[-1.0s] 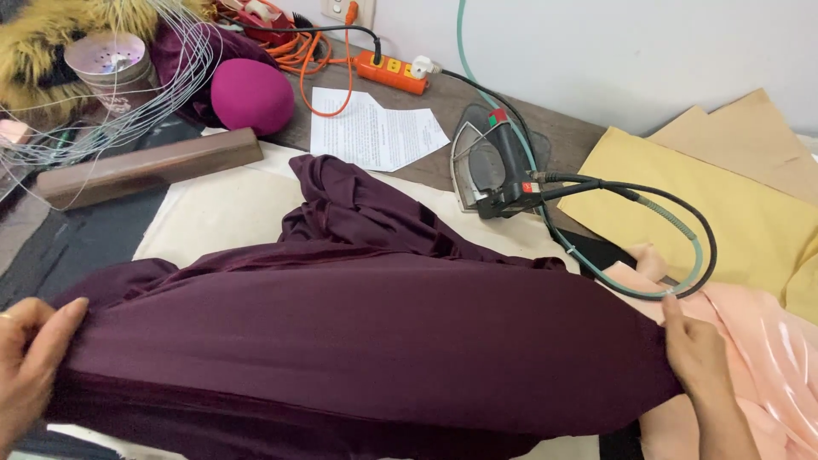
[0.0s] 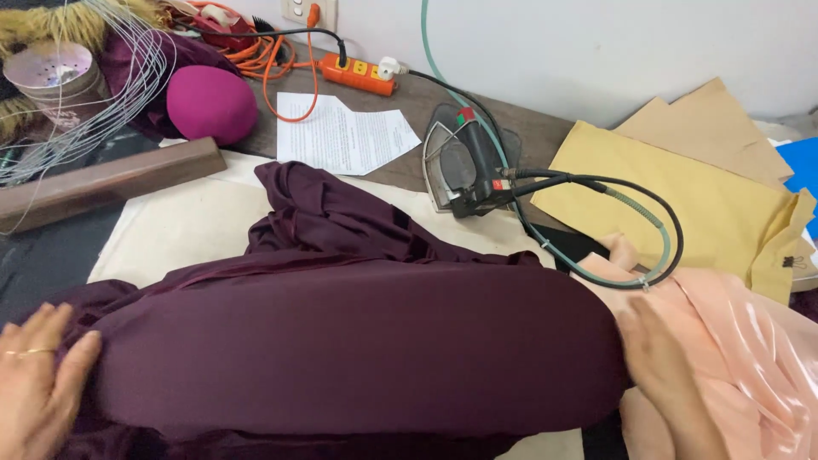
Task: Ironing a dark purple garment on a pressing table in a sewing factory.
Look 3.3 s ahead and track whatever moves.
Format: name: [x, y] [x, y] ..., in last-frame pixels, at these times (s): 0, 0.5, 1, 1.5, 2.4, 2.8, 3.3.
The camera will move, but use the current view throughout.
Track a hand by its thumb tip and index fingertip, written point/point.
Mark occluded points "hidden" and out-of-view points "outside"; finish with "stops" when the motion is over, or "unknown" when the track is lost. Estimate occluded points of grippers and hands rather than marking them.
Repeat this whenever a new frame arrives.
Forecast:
steam iron: [467, 161] [467, 161] [459, 160] [473, 170] [510, 373] [293, 358] [230, 399]
left hand: [103, 338]/[88, 298] [170, 289]/[169, 298] [157, 304]/[161, 312] [157, 300]/[161, 305] [205, 318]/[186, 275] outside unknown
right hand: [616, 313]/[619, 292] [567, 300]/[569, 275] [487, 153]/[496, 157] [475, 138]/[486, 157] [530, 388]/[536, 379] [268, 356]/[331, 337] [174, 454]/[280, 368]

